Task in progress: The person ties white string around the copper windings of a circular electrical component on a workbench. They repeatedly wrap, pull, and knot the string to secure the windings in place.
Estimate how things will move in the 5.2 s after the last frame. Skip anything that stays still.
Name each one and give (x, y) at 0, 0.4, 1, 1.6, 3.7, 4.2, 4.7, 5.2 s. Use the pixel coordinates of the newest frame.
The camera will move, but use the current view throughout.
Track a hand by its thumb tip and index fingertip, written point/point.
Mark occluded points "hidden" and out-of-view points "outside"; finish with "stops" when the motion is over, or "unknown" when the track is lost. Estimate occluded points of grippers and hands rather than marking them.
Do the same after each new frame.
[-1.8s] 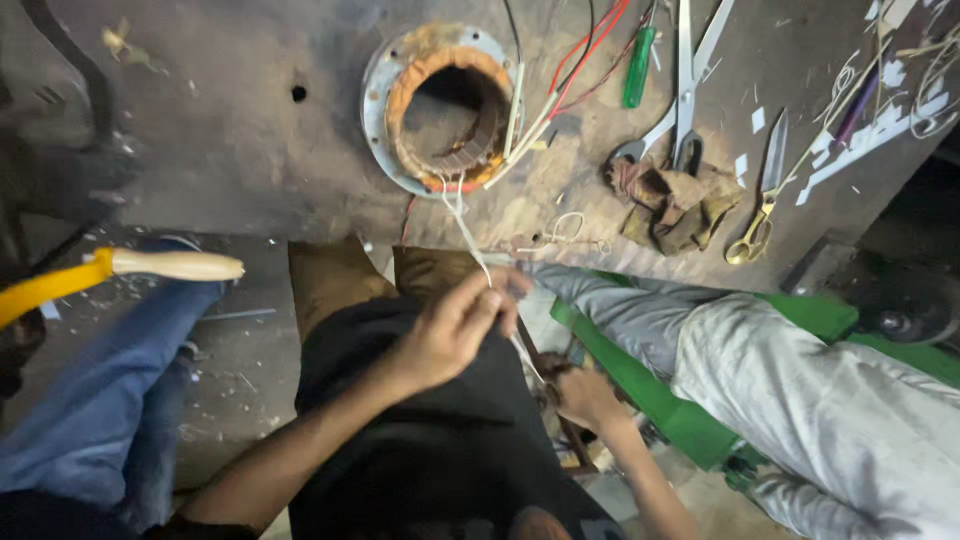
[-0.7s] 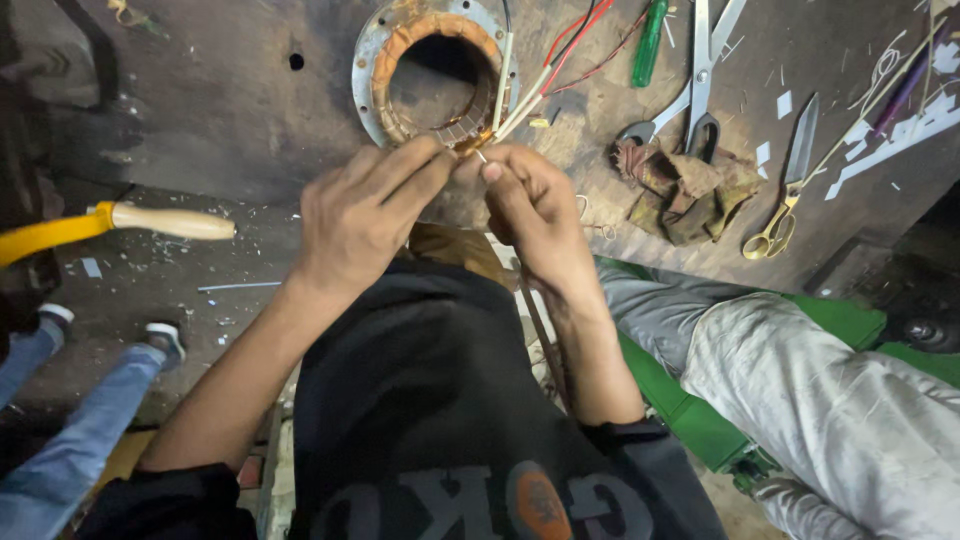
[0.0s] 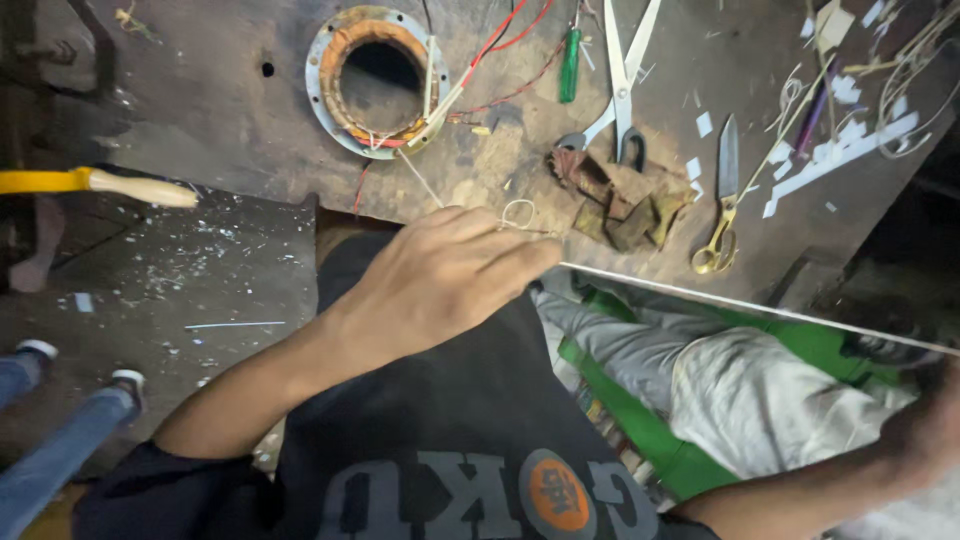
white string: (600, 274) (589, 263) (463, 217) (460, 210) (464, 225) (452, 182) (460, 179) (412, 99)
round motor stator with copper windings and lead wires: (377, 81) (377, 81) (377, 81) (377, 81) (377, 81) (420, 99) (408, 112) (422, 103)
left hand: (534, 278)/(559, 252) (515, 294)/(535, 259) (575, 328)/(547, 313) (573, 315)/(573, 284) unknown

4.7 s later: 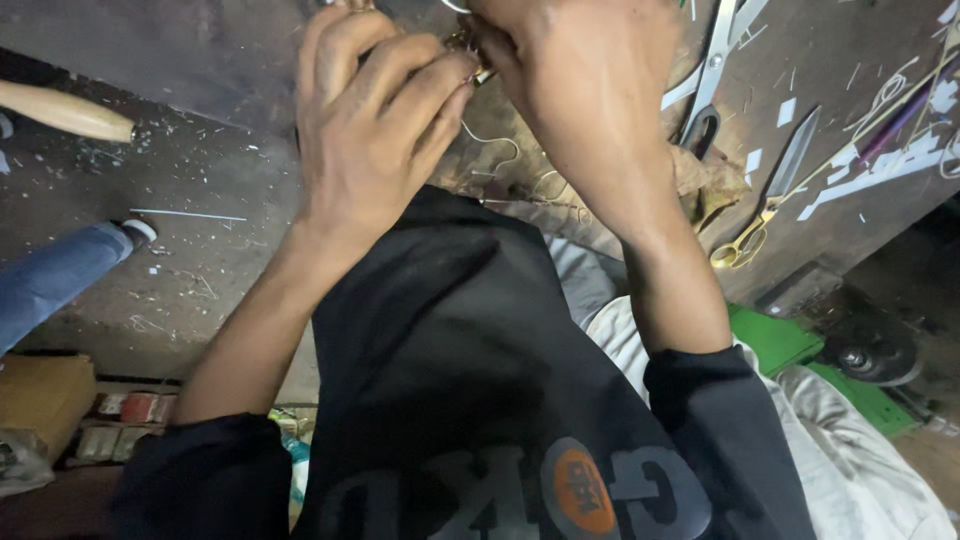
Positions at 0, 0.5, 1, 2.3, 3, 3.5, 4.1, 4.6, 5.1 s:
white string: (495, 141) (445, 4) (436, 16) (501, 126) (556, 135) (553, 271) (601, 318) (447, 126) (446, 66)
round motor stator with copper windings and lead wires: (435, 15) (447, 7) outside (445, 0) outside outside stops
left hand: (454, 96)/(455, 69) (446, 119)/(453, 87) (449, 111)/(461, 74) (436, 103)/(439, 79) (388, 77)/(426, 38) (453, 248)/(519, 224) (476, 269)/(517, 252) (519, 264)/(541, 232) (543, 190)/(523, 154)
right hand: (486, 31)/(485, 9) (499, 55)/(499, 28) (467, 149)/(489, 149) (585, 175)/(558, 204) (571, 140)/(529, 157) (660, 340)/(668, 330) unknown

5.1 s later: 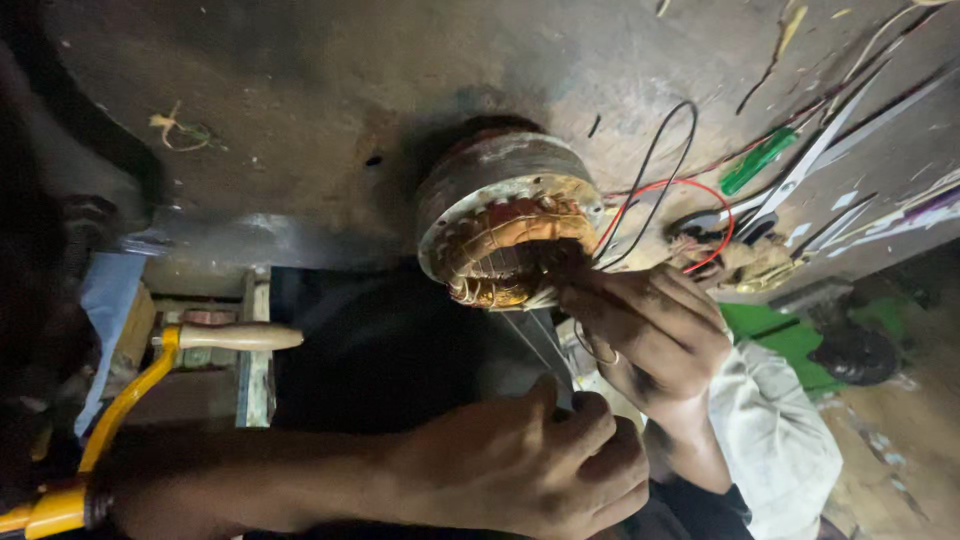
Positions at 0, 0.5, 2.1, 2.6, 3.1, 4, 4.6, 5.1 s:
white string: (533, 342) (544, 334) (546, 379) (546, 376) (543, 359) (559, 358) (546, 244) (563, 377)
round motor stator with copper windings and lead wires: (510, 220) (510, 220) hidden (530, 241) (530, 225) (526, 245) (530, 247) (529, 274)
left hand: (616, 494)/(600, 445) (629, 479)/(623, 442) unknown
right hand: (574, 309)/(574, 288) (575, 303)/(552, 265) (571, 306)/(587, 304) (559, 315)/(563, 314) (562, 302)/(577, 307) (587, 330)/(604, 325) (588, 298)/(587, 291) (562, 300)/(570, 301)

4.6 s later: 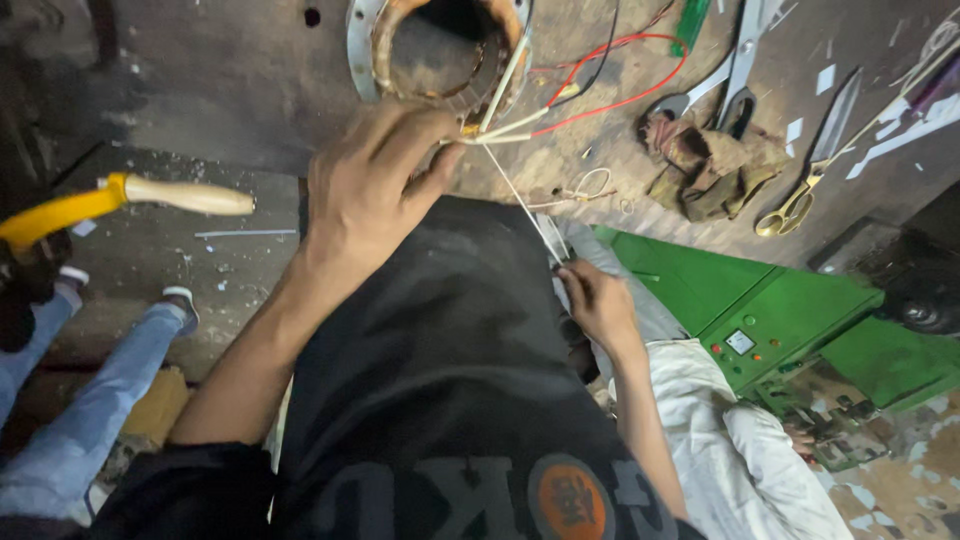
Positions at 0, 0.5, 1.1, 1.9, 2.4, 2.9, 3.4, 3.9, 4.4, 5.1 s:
white string: (518, 199) (484, 190) (484, 190) (484, 190) (502, 154) (453, 140) (457, 134) (595, 245) (580, 275) (711, 290)
round motor stator with copper windings and lead wires: (439, 45) (441, 59) (437, 68) (457, 72) (453, 66) (413, 57) (406, 44) (399, 13) stops
left hand: (456, 150)/(442, 130) (449, 159)/(456, 136) (441, 155)/(456, 132) (431, 153)/(437, 139) (426, 163)/(436, 134) (435, 169)/(444, 148) (449, 157)/(446, 133) (523, 230)/(548, 211) (533, 279)/(569, 253) (545, 278)/(572, 233)
right hand: (568, 262)/(568, 258) (495, 150)/(488, 113) (491, 139)/(486, 110) (505, 141)/(509, 119) (545, 189)/(523, 202) (453, 29)/(452, 70) outside/(423, 48) (650, 268)/(633, 248) (604, 263)/(604, 256) outside

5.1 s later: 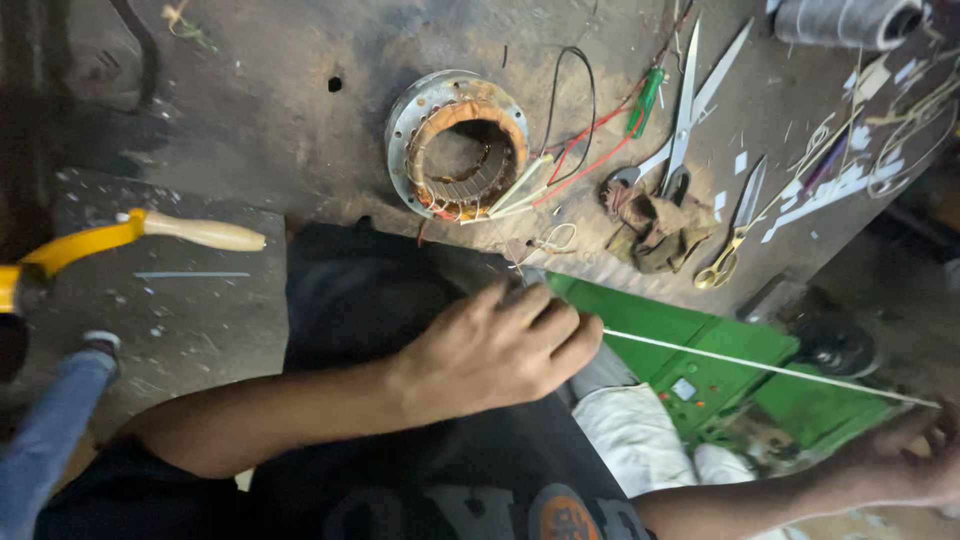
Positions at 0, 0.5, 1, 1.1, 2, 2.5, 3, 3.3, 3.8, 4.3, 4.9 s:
white string: (675, 348) (651, 303) (555, 233) (556, 234) (581, 212) (500, 145) (525, 172) (519, 182) (515, 183) (512, 175) (531, 227)
round motor stator with copper windings and lead wires: (458, 147) (458, 147) (458, 147) (458, 147) (458, 147) (476, 152) (475, 172) (480, 185) (473, 183) (477, 174) (492, 168)
left hand: (567, 351)/(587, 315) (609, 341)/(600, 296) (599, 331)/(585, 279) (602, 327)/(586, 278) (585, 164)/(587, 141) (515, 231)/(508, 198) (509, 223)/(511, 204) (505, 219)/(506, 206) (502, 217)/(506, 203) (502, 222)/(506, 212) (498, 229)/(507, 221)
right hand: (929, 420)/(937, 418) (889, 149)/(897, 145) (531, 154)/(504, 140) (533, 167)/(503, 146) (547, 196)/(550, 176) (519, 178)/(524, 162) (552, 196)/(562, 174) (549, 208)/(558, 176) (557, 204)/(543, 192) (530, 214)/(547, 204) (620, 331)/(624, 324)

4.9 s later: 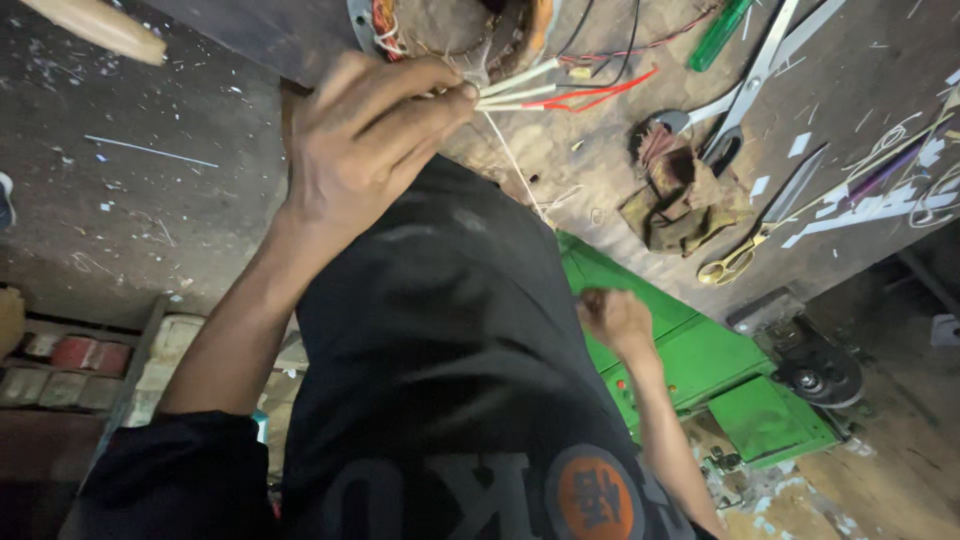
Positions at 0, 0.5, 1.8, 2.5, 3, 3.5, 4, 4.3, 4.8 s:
white string: (513, 162) (478, 136) hidden (471, 132) (476, 141) (477, 156) (535, 230) (524, 192) (498, 107)
round motor stator with copper windings and lead wires: (453, 23) outside (435, 7) (435, 8) (444, 5) (446, 15) (451, 12) (448, 19) (447, 11)
left hand: (445, 118)/(454, 103) (438, 115)/(420, 70) (425, 125)/(430, 107) (403, 116)/(430, 96) (410, 125)/(441, 104) (421, 122)/(446, 122) (417, 130)/(443, 119) (421, 140)/(440, 127) (439, 141)/(460, 104)
right hand: (576, 301)/(582, 295) (518, 130)/(496, 83) (451, 125)/(457, 83) (475, 155)/(486, 123) (496, 174)/(475, 193) (503, 188)/(484, 206) (550, 247)/(519, 264) (516, 87)/(494, 129) (582, 198)/(523, 230)

